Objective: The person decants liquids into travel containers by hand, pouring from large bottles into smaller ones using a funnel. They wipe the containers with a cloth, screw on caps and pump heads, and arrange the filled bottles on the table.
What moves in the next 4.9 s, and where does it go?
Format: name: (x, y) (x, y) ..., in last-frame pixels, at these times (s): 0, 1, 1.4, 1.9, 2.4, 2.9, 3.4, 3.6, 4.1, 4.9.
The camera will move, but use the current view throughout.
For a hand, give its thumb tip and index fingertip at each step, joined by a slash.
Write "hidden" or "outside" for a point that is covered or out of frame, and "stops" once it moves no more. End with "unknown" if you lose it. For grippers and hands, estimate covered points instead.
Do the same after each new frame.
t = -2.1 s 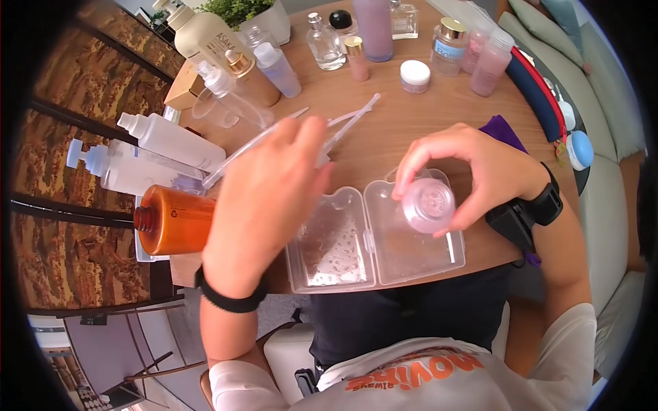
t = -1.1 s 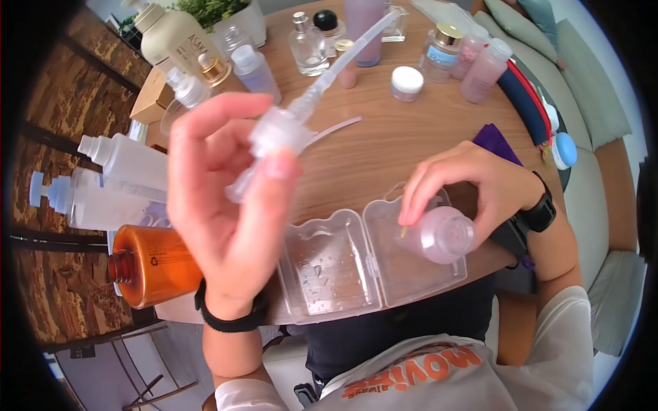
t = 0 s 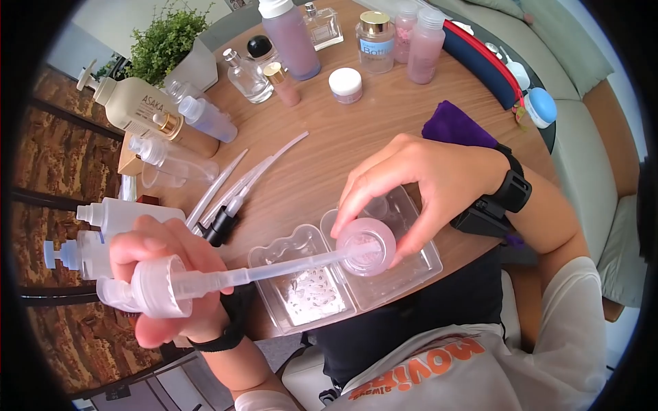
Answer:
pink frosted bottle: (367, 246) (349, 245) (350, 233) (355, 237) (353, 236) (349, 245) (348, 243) (348, 239) stops
clear pump head with dip tube: (159, 287) (298, 266) (309, 249) (323, 247) (319, 251) (304, 260) (300, 252) (301, 243) (302, 245) (308, 242)
left hand: (143, 365)/(155, 238) (347, 308)/(286, 221) (307, 278)/(228, 161) (316, 279)/(235, 167) (331, 280)/(253, 161) (353, 304)/(294, 220) (335, 288)/(292, 201) (331, 280)/(292, 206) (338, 288)/(296, 202) (332, 275)/(290, 209)
right hand: (391, 262)/(344, 229) (365, 265)/(320, 230) (367, 266)/(331, 220) (366, 262)/(334, 219) (363, 265)/(329, 223) (357, 271)/(325, 226) (357, 271)/(319, 224) (357, 268)/(319, 221) stops

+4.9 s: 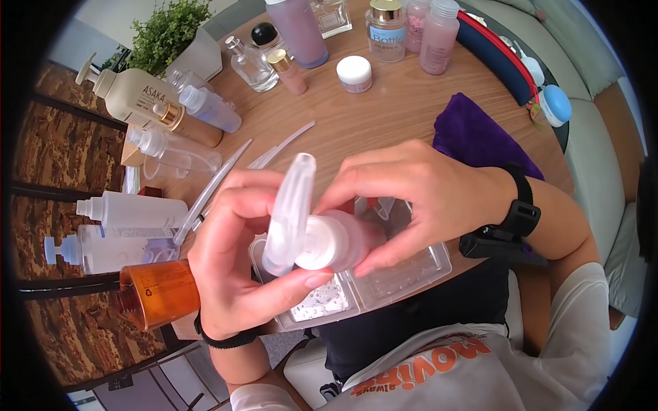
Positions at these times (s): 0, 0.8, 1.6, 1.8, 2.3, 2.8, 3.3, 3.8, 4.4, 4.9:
clear pump head with dip tube: (311, 242) (300, 250) (296, 246) (294, 246) (295, 238) (295, 255) (292, 240) (290, 237) (299, 246) (305, 257)
left hand: (335, 278)/(292, 206) (351, 303)/(305, 213) (346, 284)/(301, 205) (343, 290)/(298, 195) (358, 289)/(307, 200) (342, 295)/(286, 213) (332, 280)/(273, 219) (324, 279)/(285, 211) (359, 305)/(255, 214) (368, 266)/(302, 241)

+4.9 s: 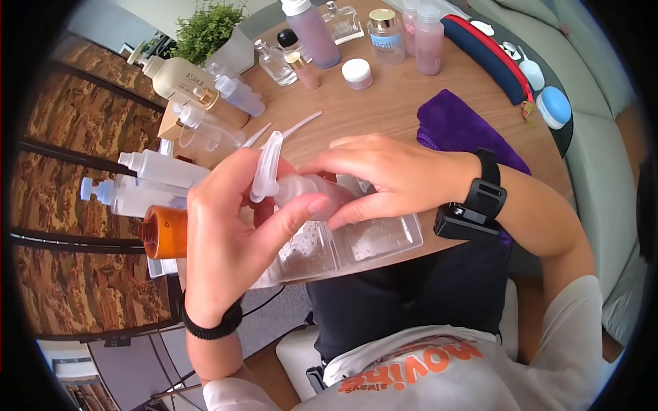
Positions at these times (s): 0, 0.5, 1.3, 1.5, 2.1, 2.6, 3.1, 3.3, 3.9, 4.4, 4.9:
pink frosted bottle: (324, 195) (324, 182) (342, 200) (342, 208) (313, 198) (321, 209) (324, 175) (327, 190) (313, 170) (204, 129) (313, 40)
clear pump head with dip tube: (280, 188) (254, 152) (276, 187) (275, 192) (216, 182) (222, 186) (237, 155) (232, 170) (234, 125) (98, 97) (255, 2)
left hand: (324, 202)/(280, 178) (314, 132)/(266, 166) (324, 162)/(302, 164) (324, 169)/(299, 170) (275, 129)/(277, 155) (292, 140)/(290, 164) (308, 112)/(291, 145) (311, 136)/(286, 154) (266, 146)/(247, 123) (149, 87)/(137, 94) (292, 1)/(273, 13)
right hand: (333, 224)/(306, 176) (320, 222)/(293, 147) (333, 225)/(317, 171) (332, 245)/(310, 186) (329, 235)/(306, 183) (344, 262)/(302, 213) (322, 216)/(315, 159) (324, 234)/(309, 175) (329, 235)/(291, 159) (326, 176)/(312, 104) (332, 183)/(311, 134)

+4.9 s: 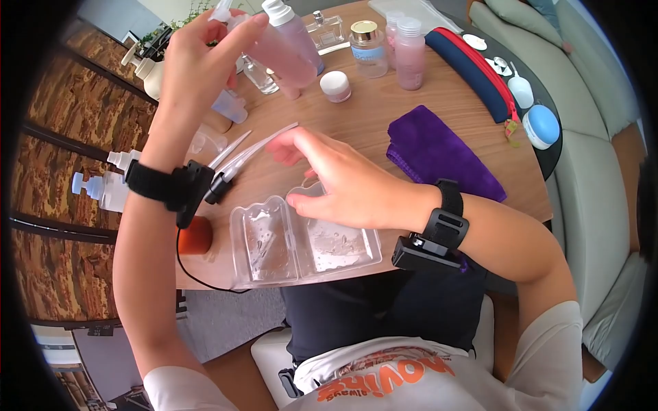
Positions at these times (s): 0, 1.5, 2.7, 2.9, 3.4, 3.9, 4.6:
pink frosted bottle: (282, 57) (314, 51) stops
clear pump head with dip tube: (230, 17) (303, 23) stops
clear travel bottle with blue label: (369, 54) (369, 54) (314, 127) (301, 143) (300, 183) (299, 178) (305, 220)
gold screw cap: (364, 31) (364, 31) (273, 106) (251, 127) (237, 153) hidden hidden
left hand: (262, 18)/(248, 28) (300, 47)/(290, 35) (278, 127)/(279, 78) (252, 145)/(254, 92) (257, 149)/(240, 140) (274, 119)/(251, 155) (282, 204)/(253, 192)
right hand: (293, 198)/(276, 149) (296, 212)/(278, 174) (295, 169)/(291, 97) (285, 171)/(286, 85) (287, 233)/(256, 165) (283, 209)/(270, 140) (299, 267)/(252, 208)

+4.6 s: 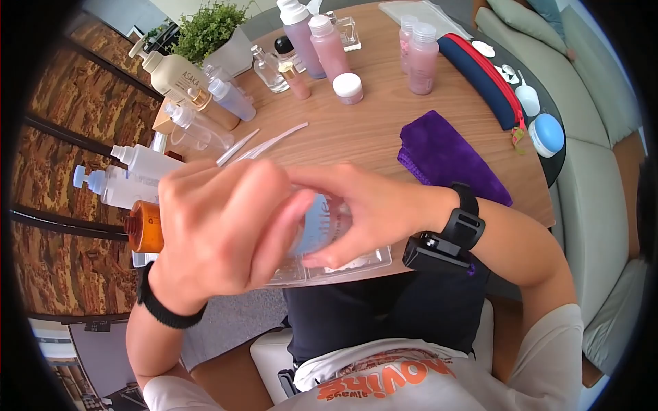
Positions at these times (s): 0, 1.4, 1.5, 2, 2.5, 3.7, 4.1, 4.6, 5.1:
clear travel bottle with blue label: (319, 221) (335, 121) (336, 120) (310, 156) (316, 212) (308, 217) stops
small clear plastic funnel: hidden (340, 200) (340, 200) (248, 218) (293, 209) (310, 211) stops
left hand: (303, 205)/(274, 192) (324, 224)/(326, 192) (325, 228)/(325, 200) (253, 218)/(255, 202) (268, 233)/(284, 204) (146, 261)/(123, 252) (188, 236)/(149, 224) (185, 230)/(157, 219) (185, 227)/(163, 218)
right hand: (315, 269)/(266, 208) (307, 145)/(330, 82) (308, 144)/(332, 82) (299, 186)/(305, 117) (316, 233)/(294, 186) (314, 238)/(295, 188) (314, 230)/(298, 191) (317, 237)/(294, 193) (319, 235)/(299, 193)

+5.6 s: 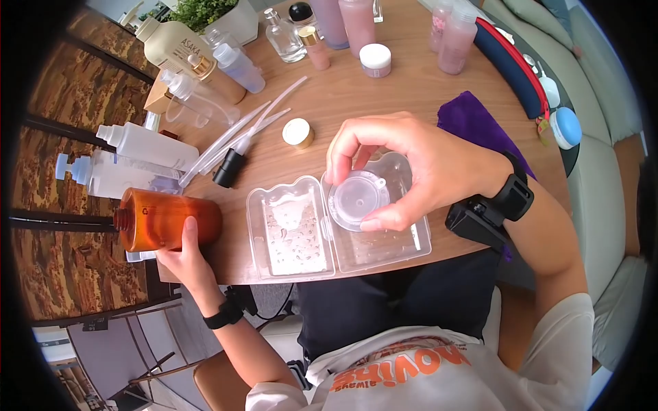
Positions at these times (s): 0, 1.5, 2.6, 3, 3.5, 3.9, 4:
right hand: (367, 228)/(345, 180) (371, 224)/(340, 182) (367, 218)/(337, 173) (368, 214)/(340, 171) (369, 214)/(339, 173) (368, 216)/(360, 166) (369, 216)/(363, 167)

